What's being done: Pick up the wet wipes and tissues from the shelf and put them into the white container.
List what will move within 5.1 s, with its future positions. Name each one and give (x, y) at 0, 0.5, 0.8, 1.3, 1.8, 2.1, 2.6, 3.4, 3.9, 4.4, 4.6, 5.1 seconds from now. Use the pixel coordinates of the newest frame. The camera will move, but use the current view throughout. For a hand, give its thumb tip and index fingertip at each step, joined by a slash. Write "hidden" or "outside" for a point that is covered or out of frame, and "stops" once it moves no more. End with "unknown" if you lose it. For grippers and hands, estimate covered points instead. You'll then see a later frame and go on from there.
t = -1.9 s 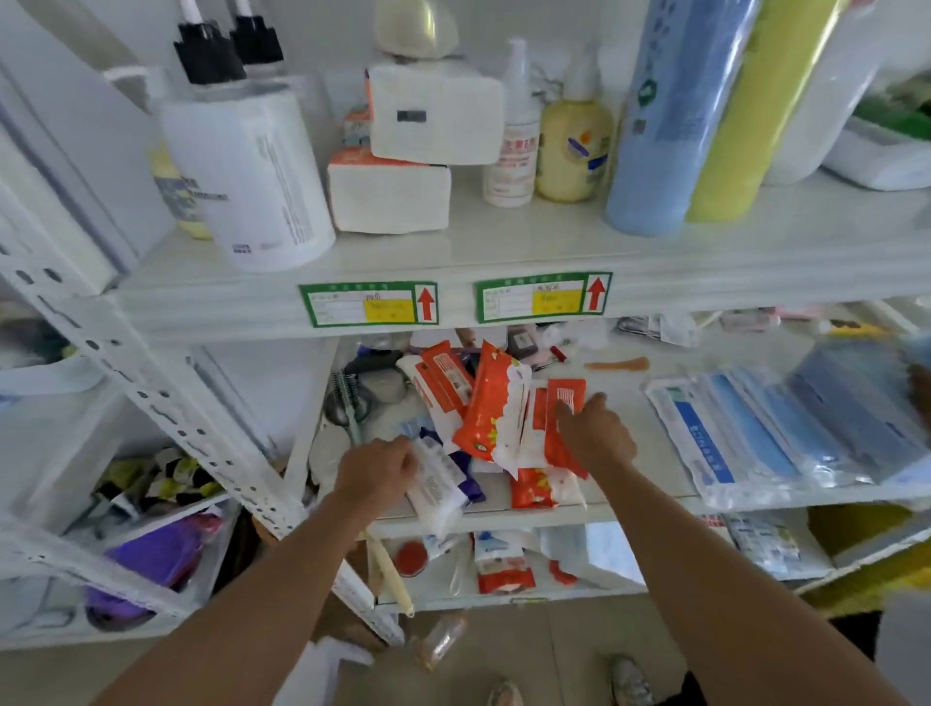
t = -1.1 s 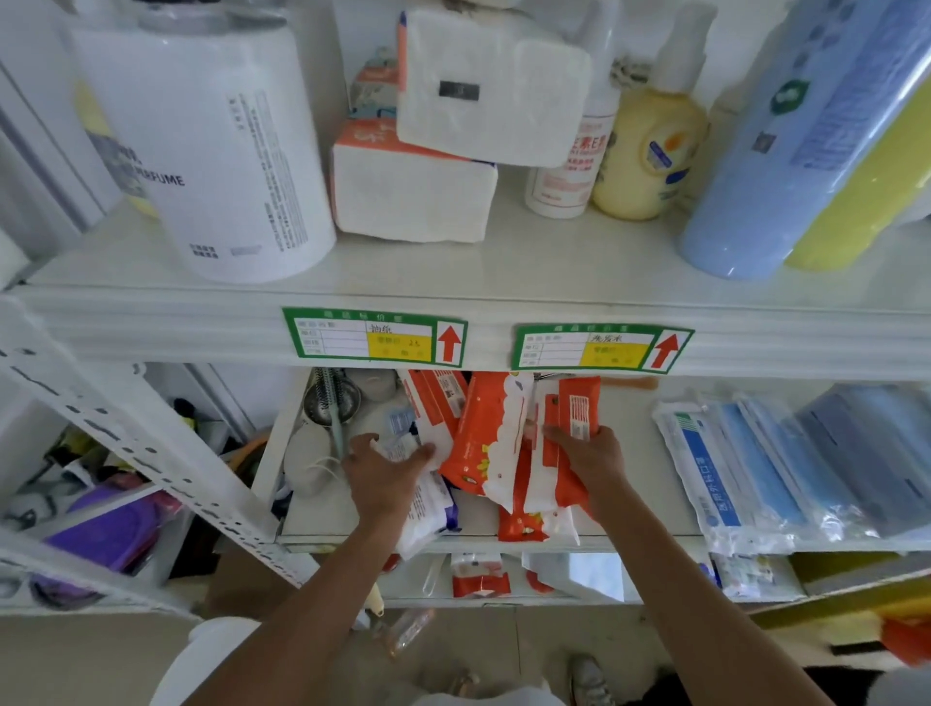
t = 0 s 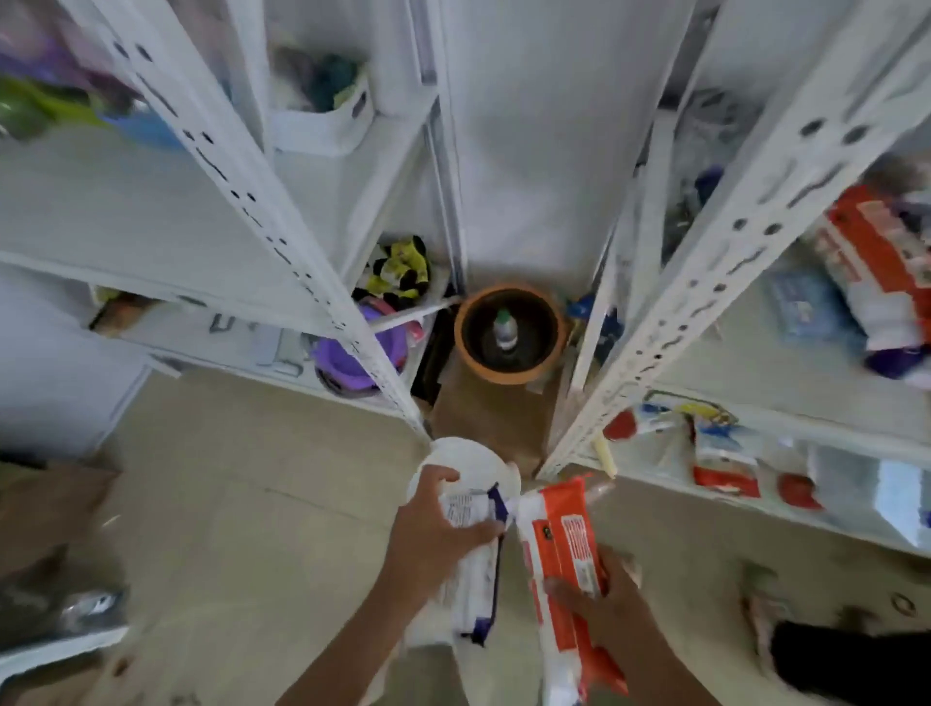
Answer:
white wipes pack with navy edge: (474, 560) (440, 506) (447, 478) (445, 485) (445, 485) (445, 485) (445, 485) (445, 485) (445, 485) (445, 485) (445, 485) hidden
orange and white wipes pack: (564, 582) (482, 495) stops
orange and white wipes pack: (876, 262) (876, 262) (876, 262) (876, 262) (876, 262) (876, 262) (876, 262) (860, 233) (850, 252) (841, 381) (756, 544) (434, 568)
orange and white wipes pack: outside outside outside outside outside outside outside outside outside outside (882, 464) (545, 534)
left hand: (502, 519)/(459, 477) (460, 475)/(438, 459) (461, 481)/(430, 457) (454, 509)/(428, 483) (699, 503)/(697, 454) outside/(926, 414) outside outside/(854, 264) (919, 277)/(865, 260) (904, 358)/(800, 348) (763, 499)/(731, 491) (424, 558)/(419, 565)
right hand: (534, 589)/(562, 558) (465, 484)/(496, 481) (477, 492)/(505, 483) (490, 511)/(516, 511) (665, 520)/(671, 500) outside outside outside outside outside (916, 453)/(824, 441) (545, 537)/(537, 524)

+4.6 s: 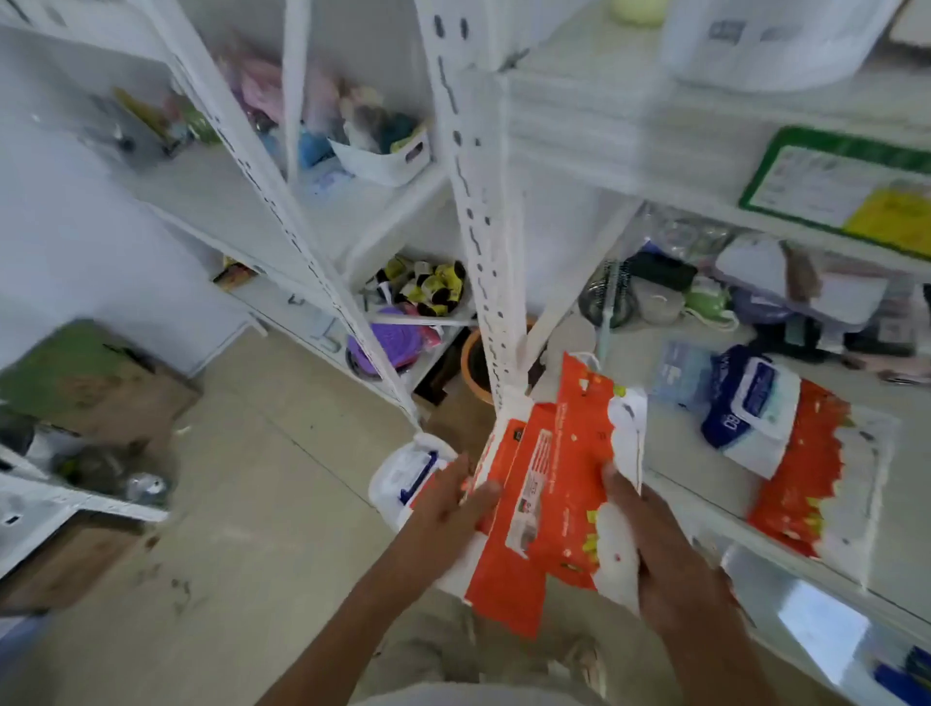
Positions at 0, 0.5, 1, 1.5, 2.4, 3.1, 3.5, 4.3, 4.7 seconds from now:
orange and white wipes pack: (502, 517) (326, 495) (367, 462) (391, 470) stops
orange and white wipes pack: (594, 477) (416, 499) (422, 481) (428, 487) (429, 479) stops
orange and white wipes pack: (825, 477) (825, 477) (825, 477) (825, 477) (825, 477) (825, 477) (813, 475) (871, 602) (645, 584)
small light blue tissue packet: (682, 374) (682, 374) (682, 374) (682, 374) (682, 374) (682, 374) (695, 369) (648, 424) (515, 528)
left hand: (496, 473)/(500, 474) (323, 484)/(323, 491) (368, 460)/(369, 461) (390, 468)/(385, 471) (445, 521)/(452, 529) (715, 506)/(718, 493) (700, 395)/(690, 350) (653, 435)/(657, 391) (519, 548)/(529, 470)
right hand: (599, 467)/(580, 458) (410, 497)/(420, 495) (419, 478)/(426, 482) (418, 495)/(438, 498) (473, 534)/(473, 518) (796, 539)/(780, 528) (846, 454)/(910, 474) (890, 576)/(918, 580) (634, 572)/(650, 566)

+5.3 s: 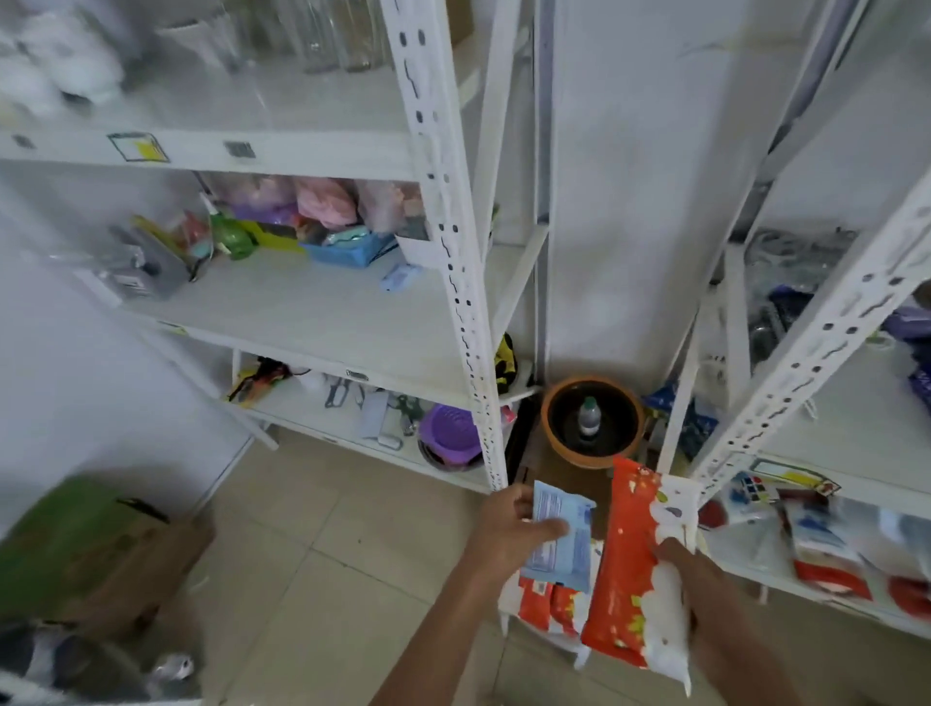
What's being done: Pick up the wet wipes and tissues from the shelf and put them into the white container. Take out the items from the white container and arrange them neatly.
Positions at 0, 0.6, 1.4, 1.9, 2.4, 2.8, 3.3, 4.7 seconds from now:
orange and white wipes pack: (643, 571) (625, 572) (576, 570) (580, 538) stops
small light blue tissue packet: (561, 536) (536, 552) stops
navy and white wipes pack with flip lid: outside outside outside outside outside outside outside (579, 567)
left hand: (564, 531)/(547, 513) (538, 538)/(533, 537) (527, 543)/(525, 544) unknown
right hand: (643, 543)/(640, 540) (629, 549)/(626, 555) (581, 561)/(599, 568) (582, 499)/(572, 511) outside outside outside (579, 574)/(603, 580)

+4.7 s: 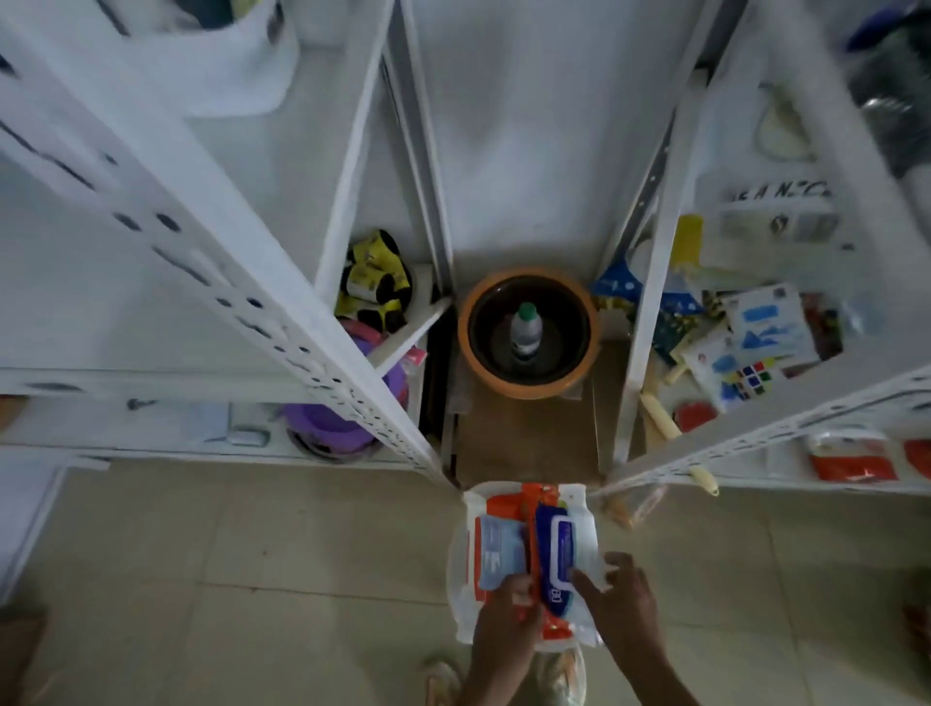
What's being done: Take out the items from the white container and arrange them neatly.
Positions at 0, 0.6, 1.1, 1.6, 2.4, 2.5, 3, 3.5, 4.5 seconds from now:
small light blue tissue packet with cartoon: hidden outside hidden hidden (518, 534) (568, 534) (544, 588) (505, 550) (501, 560)

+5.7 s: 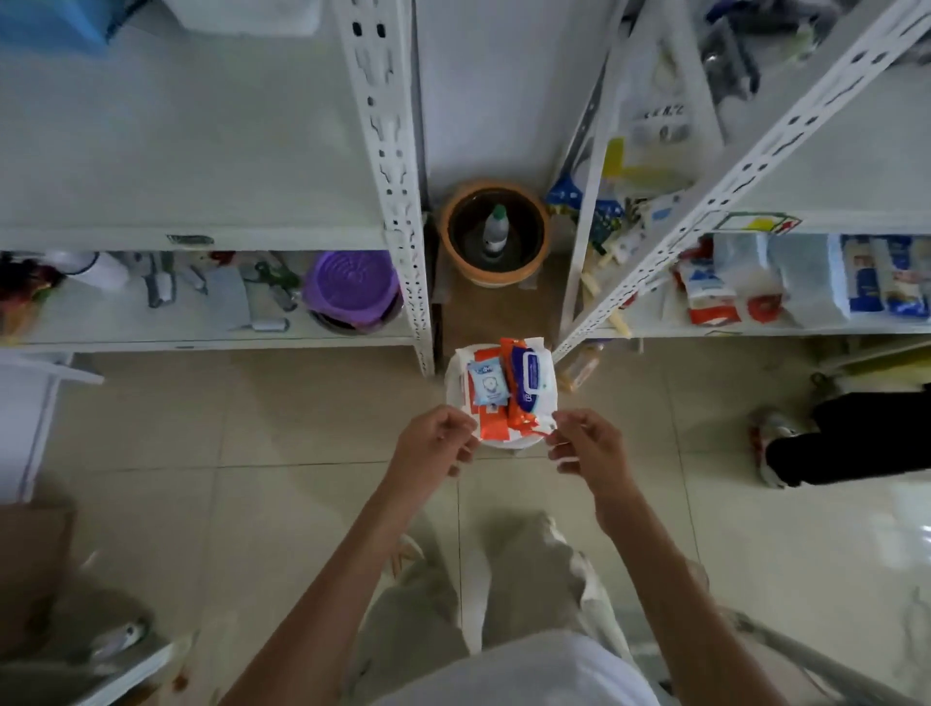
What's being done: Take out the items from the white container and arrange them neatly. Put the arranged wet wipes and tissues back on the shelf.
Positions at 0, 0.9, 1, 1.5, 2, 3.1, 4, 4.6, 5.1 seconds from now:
orange and white wipes pack: (487, 421) (487, 421) (487, 421) (487, 421) (487, 421) (487, 421) (487, 421) (487, 421) (486, 384)
orange and white wipes pack: (528, 416) (528, 416) (528, 416) (528, 416) (528, 416) (528, 416) (528, 416) (528, 416) (525, 377)
navy and white wipes pack with flip lid: (531, 377) (528, 373) (526, 374) (526, 377) (405, 342) outside outside stops
small light blue tissue packet with cartoon: (487, 381) (490, 377) (490, 377) (489, 374) (317, 327) outside outside stops
left hand: (469, 426)/(475, 430) (496, 375)/(473, 382) (498, 377)/(475, 382) (499, 378)/(481, 386) (316, 337)/(311, 332) outside (178, 237)/(162, 235) (503, 338)/(508, 343) (495, 374)/(485, 380)
right hand: (559, 425)/(553, 424) (518, 370)/(545, 366) (516, 370)/(543, 370) (525, 367)/(543, 370) (389, 329)/(409, 324) outside/(22, 85) (199, 251)/(197, 241) (536, 359)/(539, 354) (534, 364)/(550, 362)

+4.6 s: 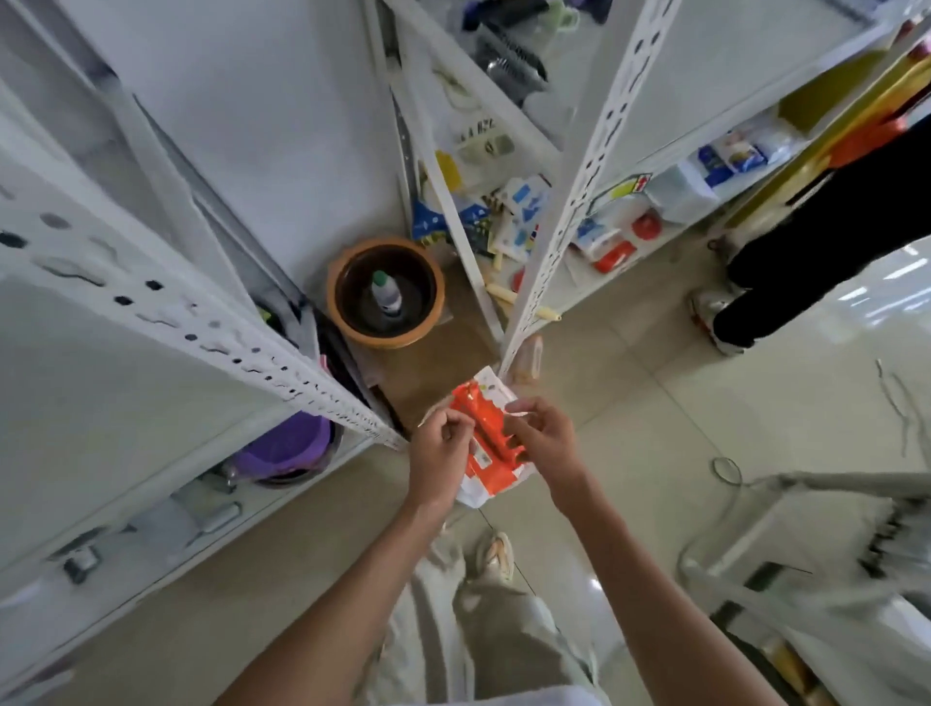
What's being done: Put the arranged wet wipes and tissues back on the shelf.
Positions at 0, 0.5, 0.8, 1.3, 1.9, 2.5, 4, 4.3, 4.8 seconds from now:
orange and white wipes pack: (480, 461) (466, 440) (465, 445) (464, 450) (339, 650) outside outside outside hidden
orange and white wipes pack: (492, 412) (495, 410) (498, 418) (493, 419) (360, 546) outside outside outside hidden
left hand: (466, 428)/(473, 431) (470, 434)/(464, 443) (476, 437)/(453, 452) (482, 440)/(464, 444) (336, 662)/(310, 660) outside (43, 537)/(54, 537) (374, 542)/(374, 551) (467, 438)/(468, 447)
right hand: (506, 427)/(507, 422) (499, 404)/(511, 390) (499, 418)/(514, 398) (504, 422)/(510, 414) (375, 575)/(369, 556) outside (225, 573)/(213, 562) (413, 513)/(410, 500) (517, 436)/(508, 425)

